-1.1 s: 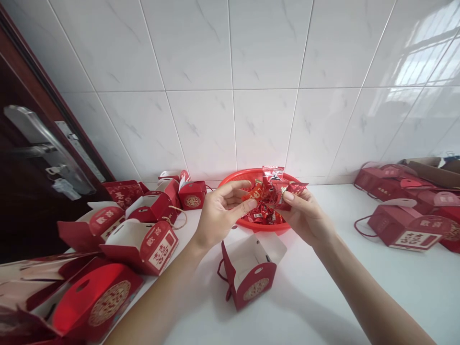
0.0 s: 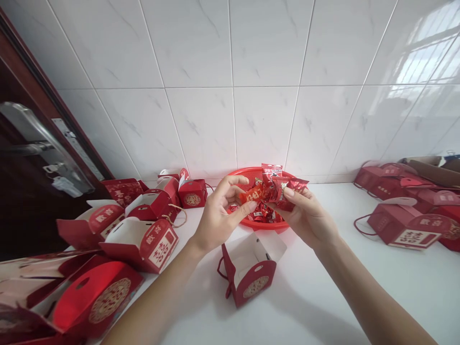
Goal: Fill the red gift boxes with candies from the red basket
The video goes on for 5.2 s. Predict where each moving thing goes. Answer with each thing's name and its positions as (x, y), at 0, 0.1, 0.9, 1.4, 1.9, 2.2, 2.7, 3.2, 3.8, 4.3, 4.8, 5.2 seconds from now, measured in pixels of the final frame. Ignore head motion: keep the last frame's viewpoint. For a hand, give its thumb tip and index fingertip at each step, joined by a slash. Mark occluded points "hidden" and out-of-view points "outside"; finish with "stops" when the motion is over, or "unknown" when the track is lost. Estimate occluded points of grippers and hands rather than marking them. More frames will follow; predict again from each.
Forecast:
red gift box with round gold emblem and cord handles: (249, 271) (249, 271) (249, 271) (249, 271) (249, 271) (249, 271) (249, 271) (249, 271) (249, 271) (249, 277) (237, 288) (238, 285)
orange-red wrapped candy: (251, 195) (250, 195) (239, 279) (239, 279) (239, 279) (239, 279) hidden hidden hidden hidden hidden hidden
red and white candy packet with black character: (272, 175) (272, 175) (262, 188) (253, 200) (238, 200) (237, 197) (233, 195) (250, 209) (241, 271) (241, 271) hidden hidden
small bunch of red wrapped candies: (290, 190) (291, 189) (284, 199) (273, 206) (268, 218) (262, 213) (238, 276) (238, 276) (238, 276) (238, 276) hidden hidden
left hand: (256, 203)/(248, 186) (256, 203)/(249, 190) (244, 241)/(253, 243) (253, 200)/(258, 194) (237, 189)/(240, 191) (235, 188)/(237, 191) (232, 186)/(235, 186) (248, 200)/(252, 200) (243, 203)/(244, 203) (229, 253)/(231, 259) (237, 257)/(226, 267) (239, 248)/(233, 260)
right hand: (282, 187)/(277, 185) (283, 187)/(278, 186) (272, 202)/(266, 198) (265, 216)/(256, 212) (251, 227)/(254, 235) (258, 220)/(259, 224) (251, 225)/(242, 220) (253, 214)/(249, 207) (258, 238)/(246, 237) (278, 243)/(275, 244) (249, 284)/(245, 279) (252, 304)/(261, 296)

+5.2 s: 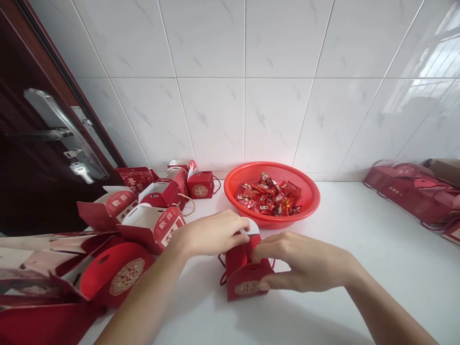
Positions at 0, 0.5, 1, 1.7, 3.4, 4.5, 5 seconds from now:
red gift box with round gold emblem and cord handles: (247, 270) (247, 267) (250, 280) (249, 284) (250, 284) (248, 289) (251, 287)
left hand: (247, 237)/(241, 248) (255, 241)/(252, 234) (254, 253)/(244, 238) (252, 258)/(248, 252) (250, 274)/(243, 262) (250, 272)/(246, 262) (227, 284)/(237, 250)
right hand: (260, 288)/(268, 282) (271, 271)/(281, 282) unknown

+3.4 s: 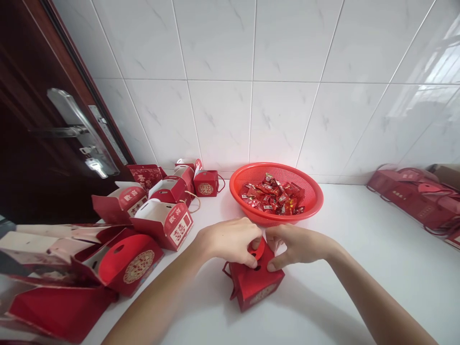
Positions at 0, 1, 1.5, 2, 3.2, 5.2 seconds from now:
red gift box with round gold emblem and cord handles: (256, 276) (256, 276) (258, 275) (269, 270) (278, 269) (429, 239)
left hand: (255, 268)/(248, 256) (255, 265)/(251, 257) (233, 276)/(242, 245) (244, 274)/(264, 249) (269, 235)/(275, 242) unknown
right hand: (268, 274)/(271, 257) (277, 256)/(272, 242) (277, 266)/(270, 250) (292, 247)/(285, 239) (302, 246)/(297, 230) (396, 182)/(390, 180)

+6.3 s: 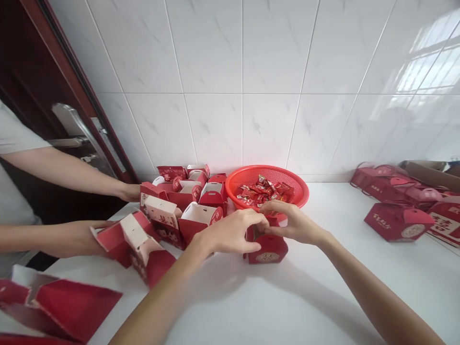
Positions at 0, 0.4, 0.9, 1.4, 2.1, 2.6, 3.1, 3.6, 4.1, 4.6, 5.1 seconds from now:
red gift box with round gold emblem and cord handles: (265, 243) (257, 243) (249, 242) (244, 258) (253, 249) (243, 241) stops
handful of red, yellow and white wrapped candies: hidden hidden hidden hidden hidden hidden (278, 193) (263, 178) (266, 173) (262, 182) (264, 181)
left hand: (261, 246)/(266, 237) (258, 222)/(258, 233) (249, 250)/(256, 227) (252, 272)/(250, 238) (268, 250)/(254, 230) (269, 238)/(261, 225) (260, 210)/(260, 207) (250, 174)/(254, 181) (266, 180)/(261, 169) (258, 185)/(259, 181) (260, 188)/(259, 181)
right hand: (266, 228)/(261, 221) (261, 249)/(254, 242) (262, 238)/(274, 243) (271, 258)/(262, 232) (276, 238)/(286, 233) (279, 205)/(284, 213) (279, 204)/(276, 204) (265, 177)/(267, 185) (273, 173)/(265, 162) (263, 181)/(261, 177) (267, 179)/(266, 175)

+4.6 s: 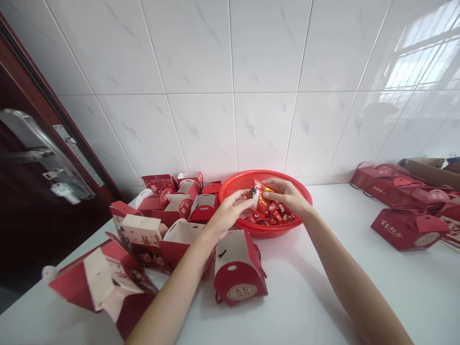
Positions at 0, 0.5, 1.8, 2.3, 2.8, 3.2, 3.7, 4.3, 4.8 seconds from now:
handful of red, yellow and white wrapped candies: (260, 195) (263, 193) (254, 189) (251, 186) stops
left hand: (256, 199)/(257, 192) (259, 202)/(256, 192) (257, 192)/(252, 193) (252, 189)/(251, 191) (253, 190)/(250, 189) (255, 191)/(251, 190) stops
right hand: (262, 194)/(259, 188) (266, 190)/(265, 185) (276, 200)/(268, 199) (261, 192)/(258, 196) (275, 193)/(265, 193) (276, 210)/(263, 208) (275, 219)/(259, 215) (282, 217)/(278, 221) (280, 232)/(272, 225)

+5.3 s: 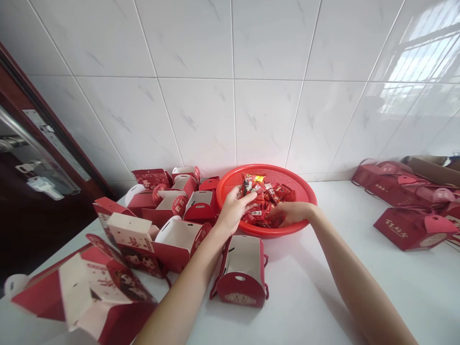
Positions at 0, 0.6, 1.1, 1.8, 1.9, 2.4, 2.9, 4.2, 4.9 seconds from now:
handful of red, yellow and white wrapped candies: (252, 185) (252, 183) (253, 183) (252, 183) (253, 183) (253, 186) (251, 184) (258, 183) (247, 221)
small red and gold wrapped candy: hidden hidden hidden (278, 180) (271, 180) (265, 184) hidden hidden hidden
left hand: (258, 192)/(254, 187) (260, 191)/(254, 187) (259, 191)/(254, 186) (259, 192)/(253, 186) (260, 192)/(253, 186) (263, 193)/(256, 186) (257, 190)/(253, 186) (267, 194)/(262, 180) (241, 238)/(244, 221)
right hand: (282, 230)/(263, 225) (281, 227)/(260, 213) (275, 222)/(269, 223) (283, 181)/(285, 178) (278, 180)/(281, 177) (271, 183)/(270, 182) (287, 209)/(279, 204) (269, 184)/(271, 177) (270, 259)/(260, 283)

